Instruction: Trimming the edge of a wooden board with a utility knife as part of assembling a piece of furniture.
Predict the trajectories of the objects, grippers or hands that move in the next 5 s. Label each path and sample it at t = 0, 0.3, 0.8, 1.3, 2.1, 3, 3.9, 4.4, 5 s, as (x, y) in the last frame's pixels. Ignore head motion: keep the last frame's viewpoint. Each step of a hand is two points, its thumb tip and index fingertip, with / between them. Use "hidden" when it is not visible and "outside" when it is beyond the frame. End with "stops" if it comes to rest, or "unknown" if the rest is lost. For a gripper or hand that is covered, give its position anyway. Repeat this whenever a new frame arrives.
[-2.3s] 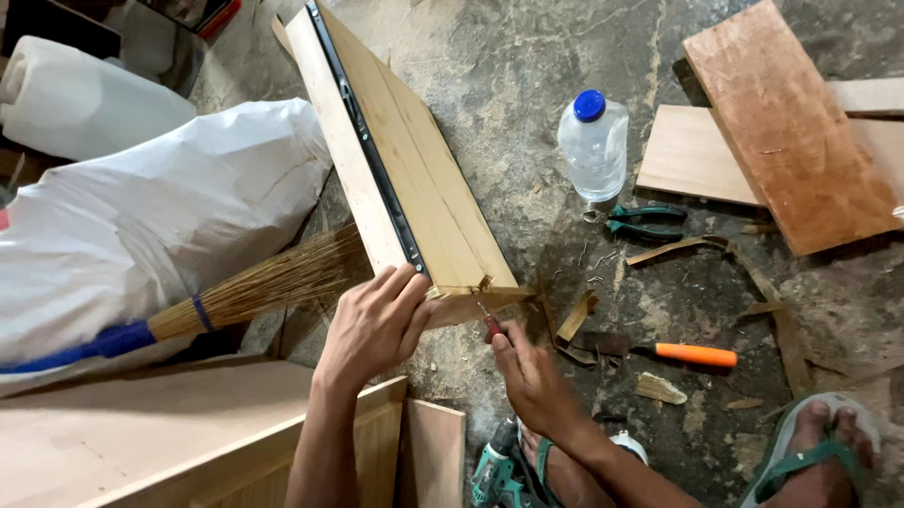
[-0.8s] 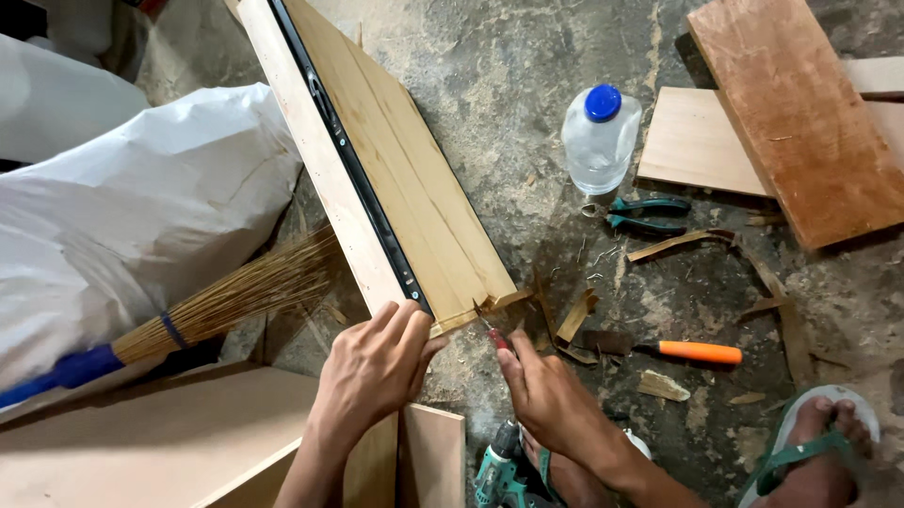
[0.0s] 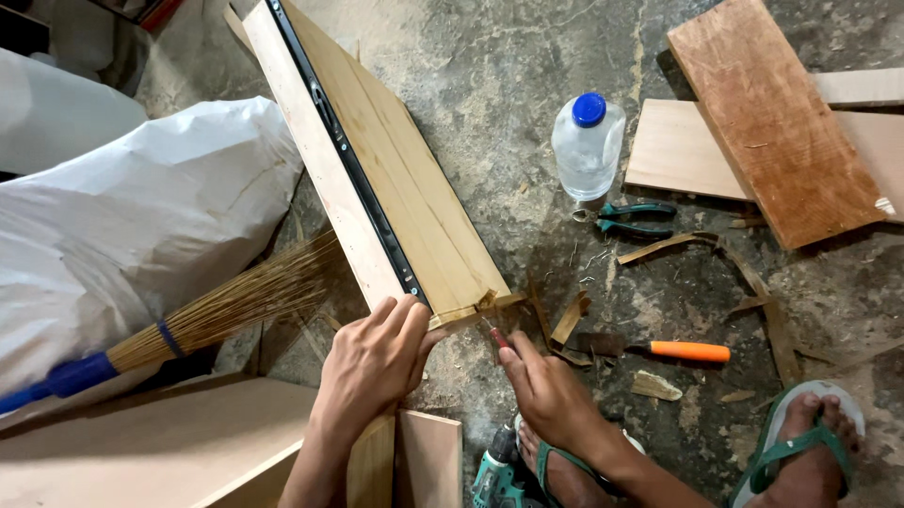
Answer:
red utility knife: (500, 340) (501, 340) (508, 341) (505, 342) (530, 335) (506, 334) (504, 335) (517, 337) (506, 333)
right hand: (505, 353)/(502, 347) (501, 350)/(502, 364) (509, 333)/(503, 370) (506, 355)/(509, 370) (533, 325)/(514, 361) (502, 345)/(506, 363) (501, 344)/(510, 362) (522, 320)/(508, 357) (503, 344)/(509, 359)

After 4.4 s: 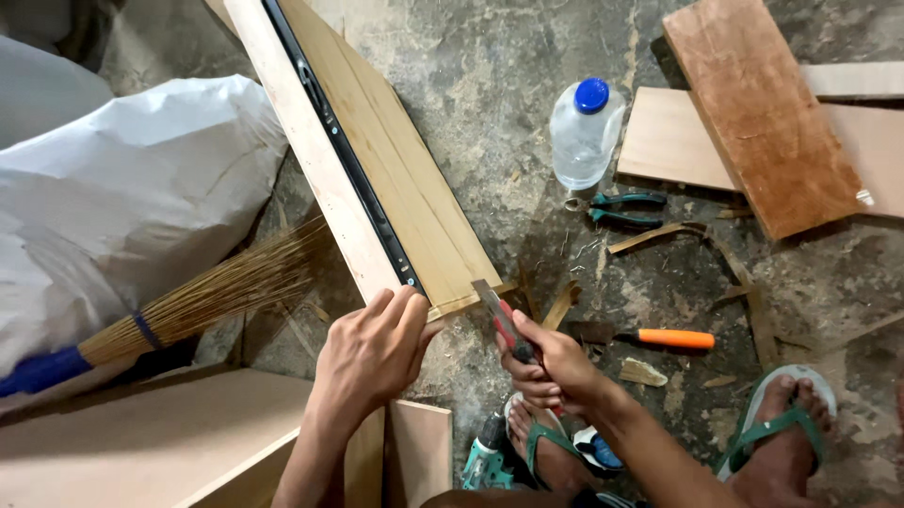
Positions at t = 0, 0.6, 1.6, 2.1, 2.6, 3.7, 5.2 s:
red utility knife: (510, 333) (498, 328) (496, 328) (515, 324) (497, 328) (493, 326) (494, 319)
left hand: (444, 324)/(415, 327) (441, 323)/(411, 328) (439, 325)/(409, 329) (402, 292)/(396, 310) (442, 322)/(408, 335) stops
right hand: (514, 315)/(501, 353) (495, 339)/(501, 353) (493, 342)/(501, 350) (519, 305)/(506, 307) (504, 340)/(497, 360) (498, 330)/(499, 345) (495, 329)/(495, 334)

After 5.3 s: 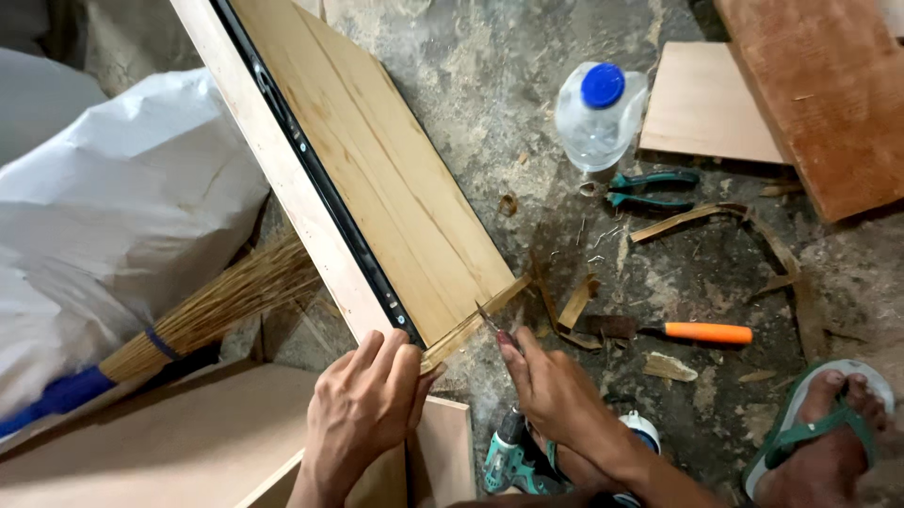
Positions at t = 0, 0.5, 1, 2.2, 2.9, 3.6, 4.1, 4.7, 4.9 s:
right hand: (504, 353)/(508, 350) (505, 352)/(506, 348) (505, 356)/(506, 358) (509, 359)/(503, 364) (503, 347)/(510, 359) (513, 360)/(510, 368) (510, 336)/(509, 363) (516, 364)/(513, 348) (514, 360)/(514, 354)

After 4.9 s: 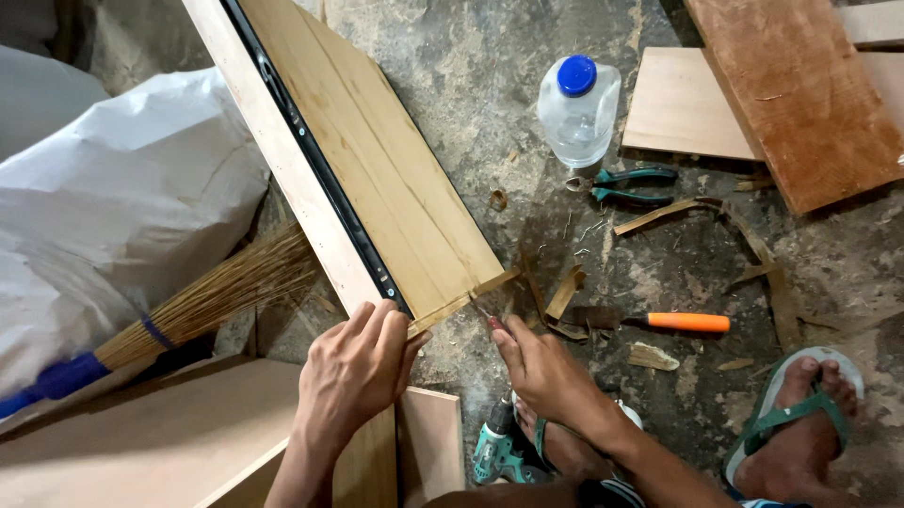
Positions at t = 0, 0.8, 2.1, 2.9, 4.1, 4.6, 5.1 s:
wooden drawer with black slide rail: (350, 164) (350, 163) (348, 173) (346, 174) (343, 183) (338, 169) (338, 177)
red utility knife: (494, 323) (497, 321) (496, 327) (516, 340) (518, 320) (497, 317) (523, 327)
right hand: (496, 338)/(498, 335) (507, 334)/(495, 327) (500, 343)/(499, 357) (519, 309)/(502, 348) (522, 317)/(511, 354) (492, 330)/(503, 324) (524, 306)/(507, 342)

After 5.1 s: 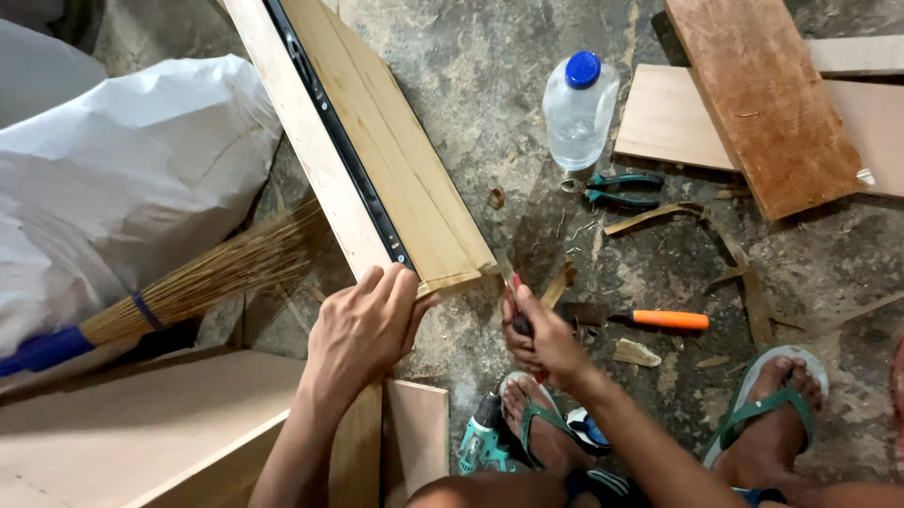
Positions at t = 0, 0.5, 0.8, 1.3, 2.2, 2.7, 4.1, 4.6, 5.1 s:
red utility knife: (518, 308) (496, 299) (501, 305) (498, 300) (502, 295) (499, 289) (501, 298) (496, 291) (568, 253)
right hand: (521, 288)/(503, 322) (501, 308)/(499, 304) (501, 292)/(495, 330) (499, 312)/(499, 327) (507, 302)/(505, 331) (493, 299)/(498, 321) (503, 299)/(502, 333) (496, 301)/(498, 317) (567, 255)/(556, 281)

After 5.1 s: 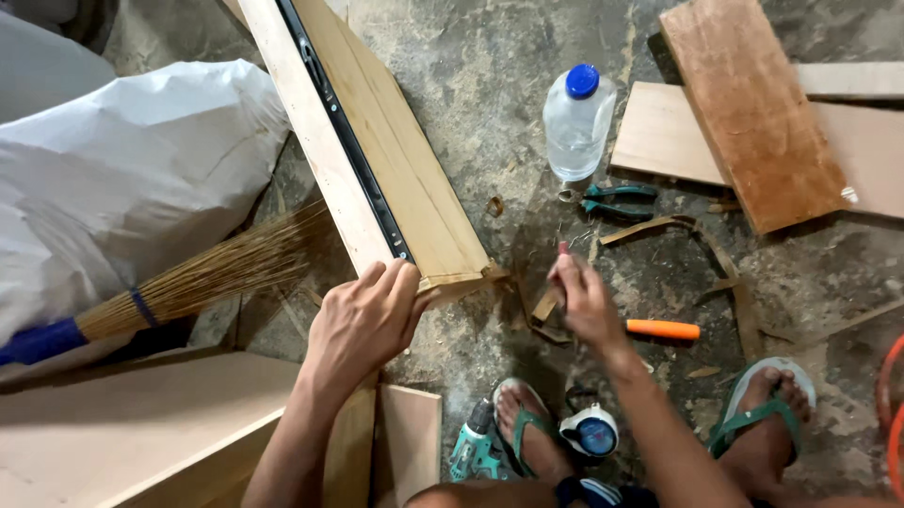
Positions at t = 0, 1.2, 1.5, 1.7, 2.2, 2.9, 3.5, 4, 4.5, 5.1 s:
wooden drawer with black slide rail: (367, 144) (303, 209) (295, 216) (296, 218) (302, 216) (301, 208) (323, 186) (336, 170) (358, 137) (374, 126)
red utility knife: (564, 257) (601, 286) (601, 286) (601, 286) (601, 286) (601, 286) (601, 286) (595, 268) (515, 298) (498, 305)
clear plastic bottle with blue cap: (579, 123) (571, 188) (584, 226) (608, 215) (610, 201) (548, 119) (566, 113) stops
left hand: (432, 295)/(405, 297) (412, 312)/(397, 291) (407, 315)/(397, 293) (407, 315)/(398, 294) (409, 312)/(399, 290) (414, 312)/(397, 290) (423, 296)/(393, 290) (421, 287)/(391, 286) (427, 278)/(394, 290) (433, 281)/(398, 294)
right hand: (563, 257)/(552, 283) (571, 230)/(543, 172) (580, 268)/(523, 218) (575, 272)/(505, 222) (563, 273)/(509, 232) (522, 159)/(539, 78) (548, 181)/(594, 109) (603, 290)/(612, 271) (507, 306)/(506, 296) (503, 317)/(499, 329)

